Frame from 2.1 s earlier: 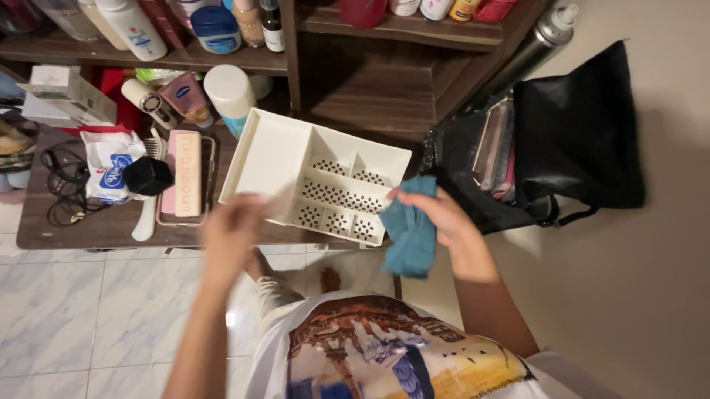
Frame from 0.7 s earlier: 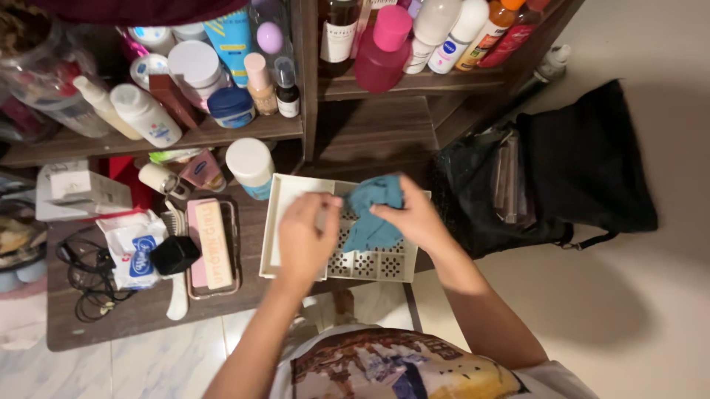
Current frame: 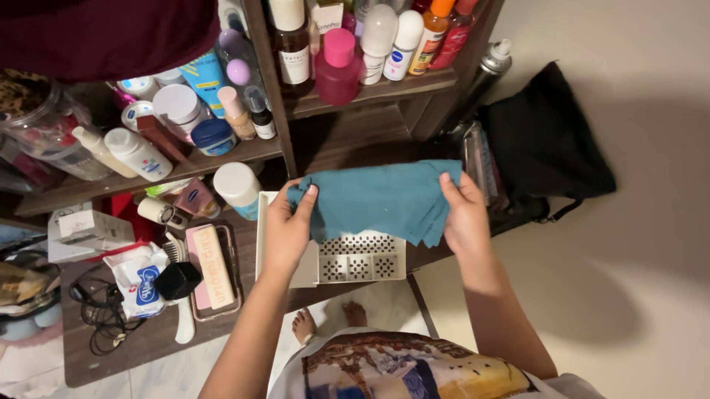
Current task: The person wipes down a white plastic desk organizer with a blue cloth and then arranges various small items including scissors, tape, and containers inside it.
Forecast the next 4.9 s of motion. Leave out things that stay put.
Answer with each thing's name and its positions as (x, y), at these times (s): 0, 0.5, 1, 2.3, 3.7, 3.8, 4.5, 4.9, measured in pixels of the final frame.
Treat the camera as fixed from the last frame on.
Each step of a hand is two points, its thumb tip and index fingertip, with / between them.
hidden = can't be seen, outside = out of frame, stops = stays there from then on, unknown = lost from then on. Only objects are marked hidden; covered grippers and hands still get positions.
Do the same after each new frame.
blue cloth: (375, 202) (391, 209) (399, 216) (347, 229) (365, 234) stops
left hand: (313, 190)/(316, 187) (386, 179)/(379, 149) (376, 251)/(370, 226) (326, 235)/(308, 203) (328, 236)/(319, 208) stops
right hand: (446, 177)/(436, 172) (398, 189)/(390, 188) (402, 193)/(394, 182) (337, 212)/(336, 207) (336, 222)/(344, 224) (335, 226)/(338, 224) (339, 232)/(338, 227) (327, 221)/(327, 226)

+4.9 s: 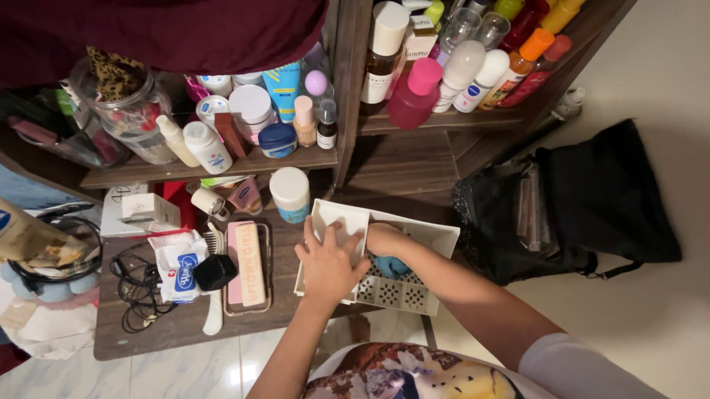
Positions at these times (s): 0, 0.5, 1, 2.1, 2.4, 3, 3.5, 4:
blue cloth: (390, 265) (397, 261) (401, 252) (406, 252) (434, 262) (400, 265) (395, 270) (414, 247)
left hand: (363, 260)/(360, 232) (363, 262)/(359, 233) (363, 259)/(357, 232) (367, 259)/(347, 217) (372, 257)/(346, 211) (367, 256)/(358, 210) stops
right hand: (357, 240)/(356, 245) (364, 239)/(358, 237) (367, 237)/(365, 237) (414, 245)/(399, 231) (430, 263)/(436, 235) (370, 245)/(368, 244) (371, 251)/(367, 244) (391, 264)/(386, 260)

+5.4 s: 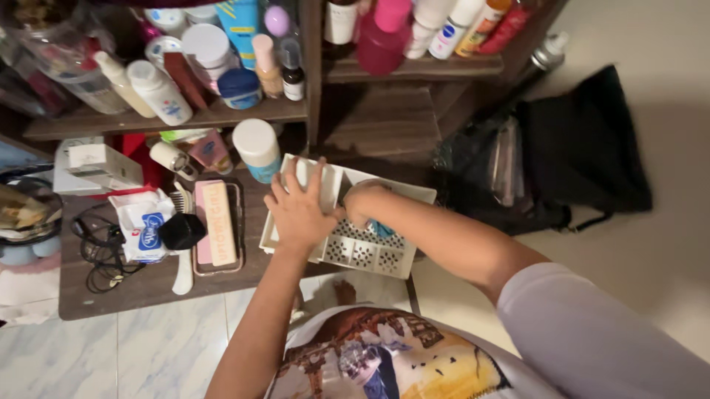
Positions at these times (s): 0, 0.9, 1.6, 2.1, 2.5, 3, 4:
white plastic desk organizer: (347, 218) (348, 212) (340, 217) (340, 220) (339, 221) (335, 224) (324, 230)
blue cloth: (379, 227) (330, 232) (341, 202) (336, 208) (333, 213) (329, 218) (368, 216)
left hand: (339, 213)/(320, 159) (357, 201)/(351, 192) (364, 197)/(361, 193) (365, 207)/(364, 209) (358, 210)/(354, 212) (358, 200)/(357, 202) (361, 192)/(363, 172)
right hand: (366, 222)/(363, 216) (422, 222)/(418, 199) (415, 226)/(415, 221) (416, 226)/(416, 216) (414, 225)/(414, 217) (411, 222)/(410, 211) (409, 220)/(418, 197)

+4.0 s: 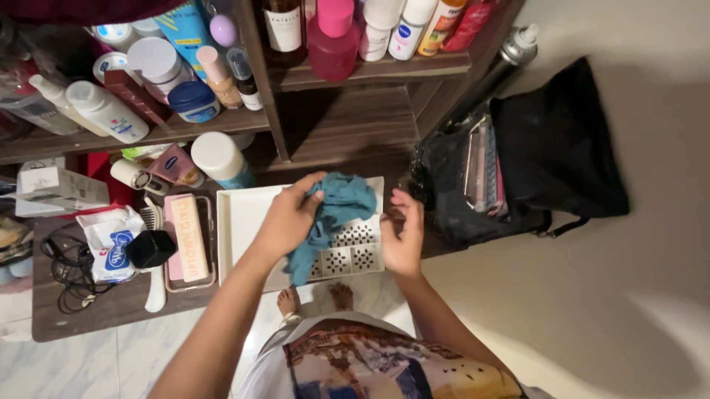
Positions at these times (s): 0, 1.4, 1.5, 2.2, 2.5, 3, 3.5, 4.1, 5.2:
blue cloth: (333, 216) (386, 234) (374, 228) (363, 253) (360, 185) (364, 231) (350, 202) (363, 228) (373, 227)
left hand: (325, 193)/(328, 172) (358, 228)/(355, 212) (343, 217)/(340, 203) (335, 234)/(335, 220) (334, 240)/(318, 208) (331, 271)/(330, 222) (328, 254)/(331, 213) (326, 257)/(330, 213) (331, 262)/(334, 214)
right hand: (382, 218)/(391, 194) (418, 202)/(409, 193) (424, 206)/(422, 183) (372, 234)/(374, 209) (360, 202)/(358, 185) (323, 212)/(327, 201) (360, 202)/(359, 199) (346, 211)/(344, 205) (348, 213)/(354, 200)

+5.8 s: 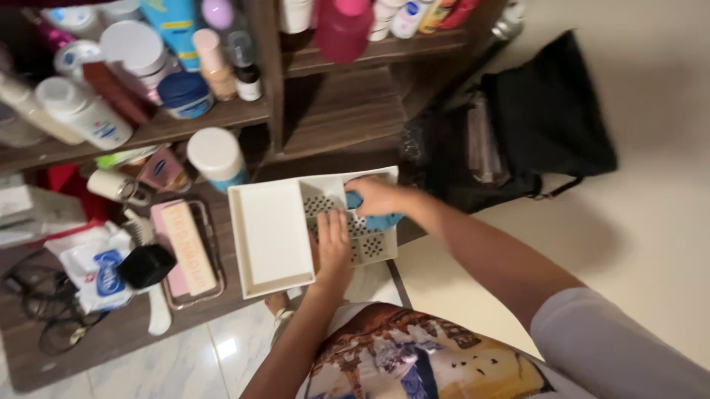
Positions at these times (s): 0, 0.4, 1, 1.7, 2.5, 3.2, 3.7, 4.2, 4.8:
white plastic desk organizer: (314, 229) (315, 224) (315, 225) (320, 228) (323, 230) (334, 228) (322, 224) (319, 233) (313, 214)
blue cloth: (374, 214) (417, 199) (354, 207) (385, 188) (382, 186) (395, 196) (363, 214) (330, 236) (341, 213)
left hand: (344, 255)/(340, 211) (396, 246)/(371, 209) (374, 200)/(365, 183) (382, 210)/(377, 187) (379, 194)/(378, 194) (352, 219)/(369, 191) (318, 233)/(291, 191) (311, 230)/(265, 184) (282, 220)/(241, 188)
right hand: (358, 212)/(343, 190) (421, 208)/(428, 173) (389, 220)/(390, 191) (395, 218)/(392, 198) (395, 218)/(398, 197) (409, 197)/(410, 182) (365, 235)/(367, 221) (347, 252)/(346, 245) (352, 227)/(337, 212)

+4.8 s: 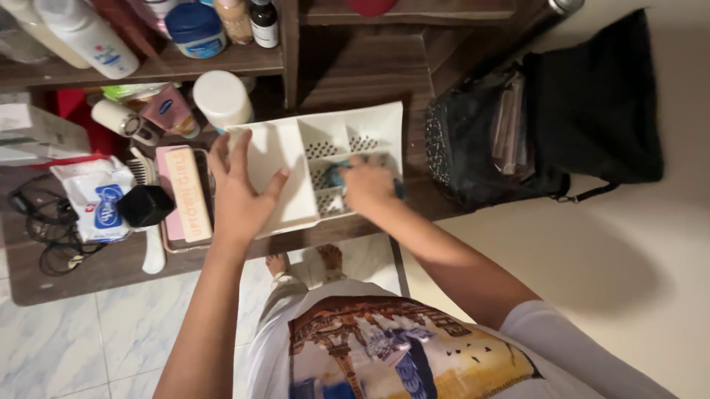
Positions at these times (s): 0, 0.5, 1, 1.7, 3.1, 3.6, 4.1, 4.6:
white plastic desk organizer: (316, 170) (355, 144) (344, 133) (349, 127) stops
blue cloth: (344, 174) (389, 151) (387, 140) (395, 151) stops
small white drawer: hidden (314, 200) (309, 190) (307, 233) (262, 203) stops
yellow-handled scissors: hidden hidden (309, 185) (302, 241) (256, 209) (185, 200) (170, 177) (150, 183)
left hand: (284, 170)/(245, 130) (297, 212)/(304, 210) (300, 197)/(303, 207) (290, 276)/(297, 277) (248, 216)/(231, 223) (161, 196)/(149, 206) (153, 183)/(137, 191) (153, 206)/(141, 200)
right hand: (353, 191)/(340, 174) (389, 166)/(388, 151) (358, 155)/(361, 134) (329, 222)/(334, 199) (253, 281)/(257, 283) (258, 266)/(276, 290) (217, 193)/(233, 207) (249, 224)/(252, 215)

